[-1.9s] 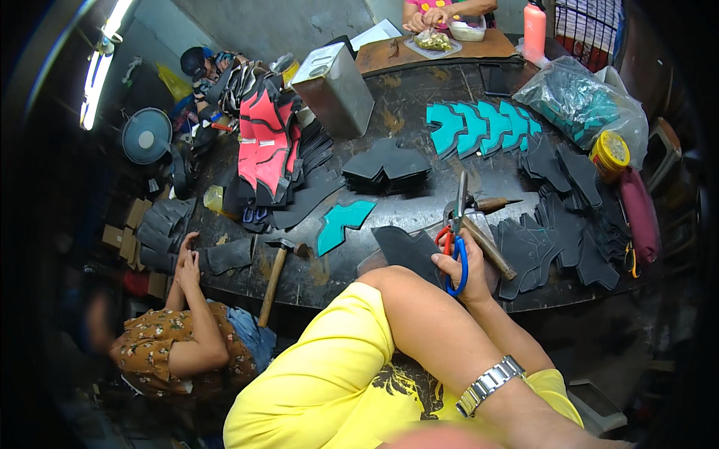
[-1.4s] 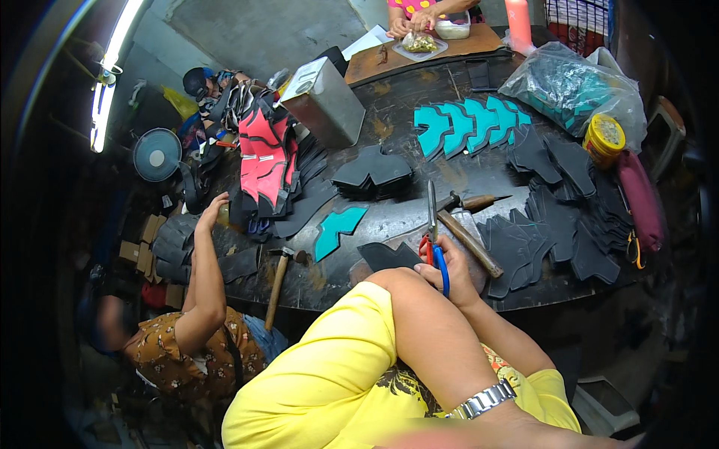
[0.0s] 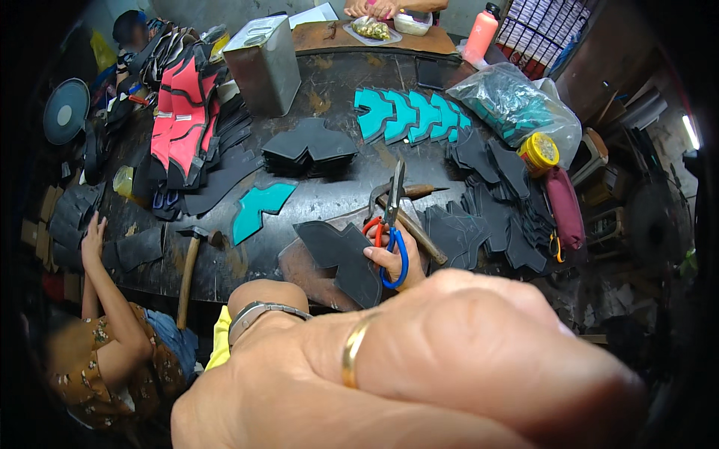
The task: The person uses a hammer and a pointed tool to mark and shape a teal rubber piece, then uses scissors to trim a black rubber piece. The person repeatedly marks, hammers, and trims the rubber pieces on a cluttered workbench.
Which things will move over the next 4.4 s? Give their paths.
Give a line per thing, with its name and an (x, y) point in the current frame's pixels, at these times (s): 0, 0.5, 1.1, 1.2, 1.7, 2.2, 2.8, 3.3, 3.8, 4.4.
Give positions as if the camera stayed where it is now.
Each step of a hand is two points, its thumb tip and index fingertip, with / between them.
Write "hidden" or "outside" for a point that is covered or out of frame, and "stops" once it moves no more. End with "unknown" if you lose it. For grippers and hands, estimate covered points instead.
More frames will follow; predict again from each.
scissors with red and blue handles: (390, 222) (389, 225) (413, 228) (436, 217) (432, 231) (412, 243) (408, 238) (412, 237) (414, 234) (419, 230)
wing-shaped black and teal rubber piece: (346, 254) (345, 254) (362, 256) (375, 230) (344, 213) (347, 192) (380, 167) (383, 161) stops
left hand: outside/(481, 434) (411, 439)/(463, 426) (353, 273)/(344, 228) (333, 250)/(307, 212) (355, 239)/(360, 229) (360, 233)/(359, 219) (390, 201)/(389, 194) (384, 203)/(383, 194) (380, 194)/(382, 192) (388, 205)/(386, 195)
right hand: (365, 251)/(372, 230) (365, 253)/(371, 231) (383, 248)/(390, 230) (401, 232)/(412, 213) (398, 249)/(411, 233) (406, 261)/(398, 248) (394, 261)/(392, 238) (399, 255)/(395, 239) (404, 251)/(396, 239) (406, 248)/(400, 235)

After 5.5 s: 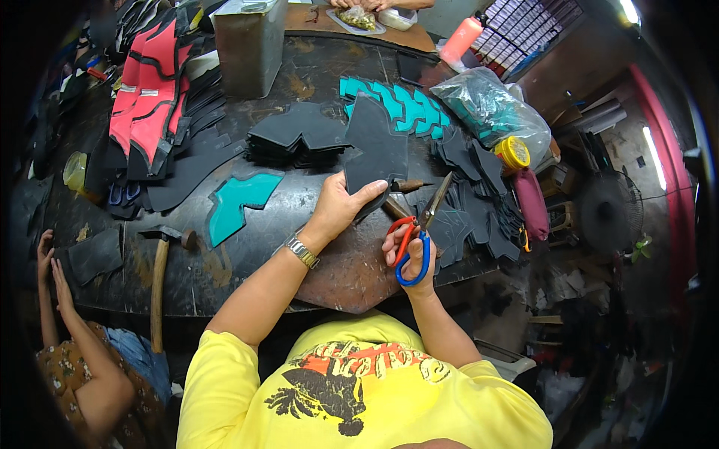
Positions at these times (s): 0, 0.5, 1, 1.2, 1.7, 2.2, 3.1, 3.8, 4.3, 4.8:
scissors with red and blue handles: (424, 227) (414, 225) (413, 227) (413, 227) (413, 225) (415, 224) (406, 228) (409, 257) (403, 266) (405, 268)
wing-shaped black and teal rubber piece: (375, 154) (373, 157) (375, 159) (376, 159) (376, 155) (385, 162) (375, 177) (361, 179) (357, 185) (360, 188)
left hand: (382, 185)/(378, 178) (379, 188)/(374, 183) (381, 195)/(376, 187) (381, 194)/(377, 186) (382, 195)/(378, 184) (386, 201)/(382, 190) (382, 214)/(382, 209) (365, 209)/(368, 203) (360, 215)/(367, 204) (367, 217)/(375, 207)
right hand: (420, 242)/(396, 231) (408, 241)/(393, 232) (403, 245)/(392, 233) (404, 245)/(391, 232) (404, 245)/(391, 232) (410, 241)/(391, 235) (386, 243)/(382, 235) (399, 278)/(397, 278) (399, 289)/(396, 288) (404, 289)/(400, 291)

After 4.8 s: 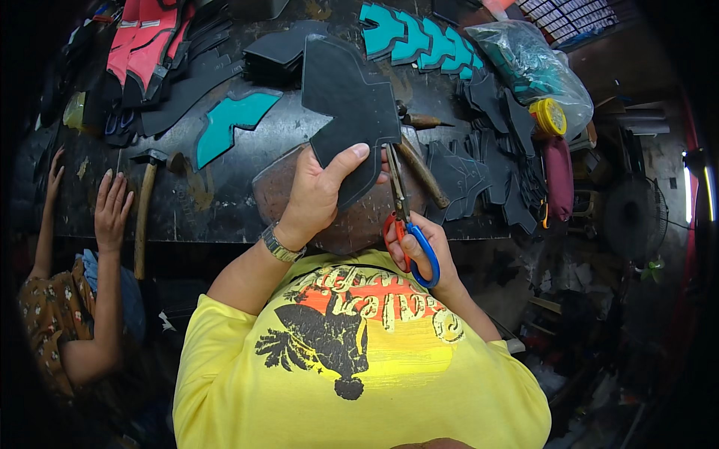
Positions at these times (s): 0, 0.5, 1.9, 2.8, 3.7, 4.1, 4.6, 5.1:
scissors with red and blue handles: (402, 213) (399, 217) (396, 217) (396, 218) (413, 211) (482, 146) (474, 175) (402, 239)
wing-shaped black and teal rubber piece: (357, 112) (356, 115) (354, 114) (355, 112) (335, 113) (392, 200) (367, 157) (351, 138)
left hand: (362, 145)/(374, 136) (358, 147)/(375, 141) (354, 153)/(363, 143) (355, 151)/(362, 141) (344, 142)/(353, 136) (367, 212)/(369, 206) (363, 176)/(366, 168) (342, 155)/(346, 142)
right hand: (395, 236)/(393, 238) (390, 239)/(390, 243) (388, 238)/(389, 243) (390, 244)/(390, 242) (405, 238)/(400, 235) (437, 167)/(446, 142) (414, 192)/(427, 177) (400, 265)/(398, 257)

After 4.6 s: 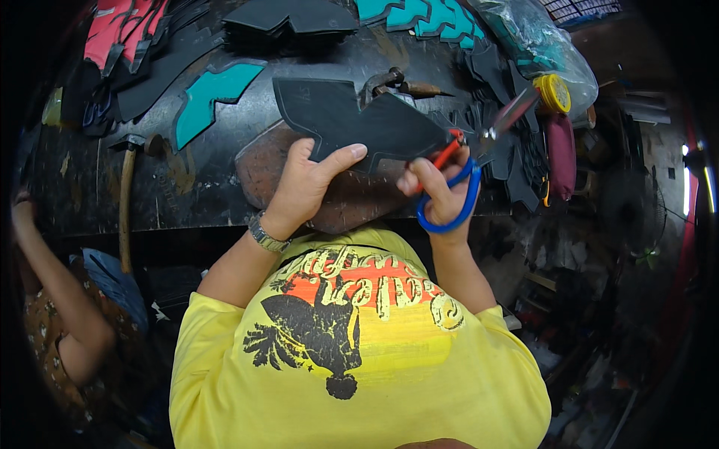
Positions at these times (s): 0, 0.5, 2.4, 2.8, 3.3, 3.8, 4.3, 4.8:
scissors with red and blue handles: (480, 148) (399, 216) stops
wing-shaped black and teal rubber piece: (362, 128) (343, 107) (355, 116) stops
left hand: (357, 149)/(360, 139) (334, 126)/(337, 111) (344, 129)/(359, 128) stops
right hand: (414, 166)/(428, 149) (399, 245)/(396, 235) (393, 246)/(398, 239) (389, 240)/(396, 233) stops

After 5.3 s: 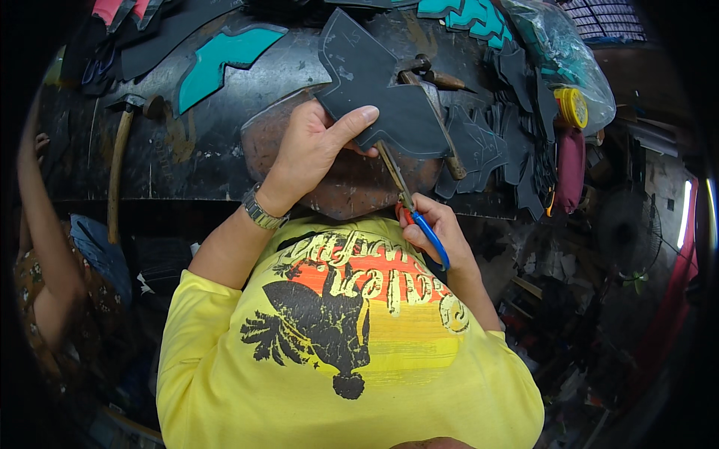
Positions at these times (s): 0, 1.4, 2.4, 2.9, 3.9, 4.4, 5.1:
scissors with red and blue handles: (408, 204) (488, 94) (479, 92) stops
wing-shaped black and teal rubber piece: (377, 97) (345, 98) (365, 184) (364, 187) (368, 190) stops
wooden-handled awl: (451, 82) (451, 82) (453, 89) (461, 128) (445, 161) (437, 161) (439, 159)
left hand: (371, 111)/(378, 112) (331, 117)/(344, 120) (366, 143)/(361, 119) (363, 146)/(364, 122) (367, 158)/(382, 143) (364, 163)/(376, 149) (370, 161)/(379, 144)
right hand: (391, 232)/(405, 226) (479, 106)/(498, 101) (442, 107)/(445, 96) (433, 134)/(443, 118) (417, 153)/(423, 151) (408, 157)/(418, 153) (411, 157)/(420, 151)

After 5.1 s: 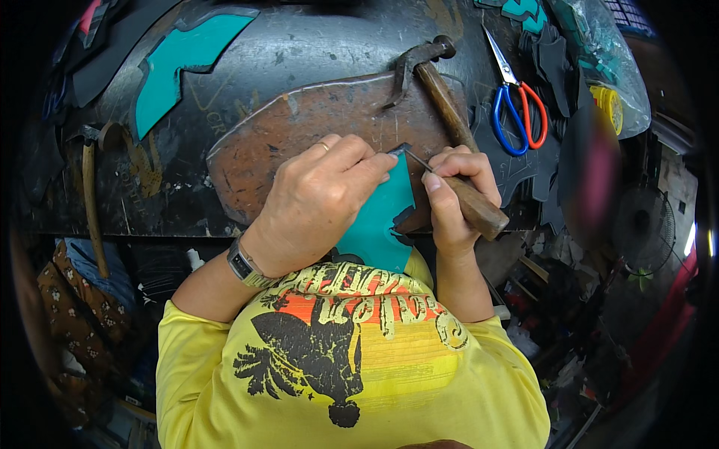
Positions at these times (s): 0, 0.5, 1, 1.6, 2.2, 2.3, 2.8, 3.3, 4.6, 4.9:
wooden-handled awl: (463, 199) (460, 196) (449, 197) (460, 192) (452, 190) (449, 192) (440, 196) (446, 194) (431, 198) (455, 190)
left hand: (374, 181)/(386, 160) (376, 180)/(388, 157) (368, 179)/(378, 160) (368, 176)/(378, 159) (370, 173)/(381, 156) (370, 173)/(381, 156) (369, 177)/(372, 160) (364, 181)/(369, 166) (363, 170)/(361, 154) (368, 168)/(369, 150)
right hand: (426, 176)/(439, 170) (421, 172)/(434, 168) (410, 168)/(421, 170) (420, 168)/(430, 165) (410, 169)/(421, 166) (407, 172)/(418, 167) (399, 175)/(410, 173) (402, 175)/(414, 173) (397, 171)/(406, 172) (412, 169)/(423, 168)

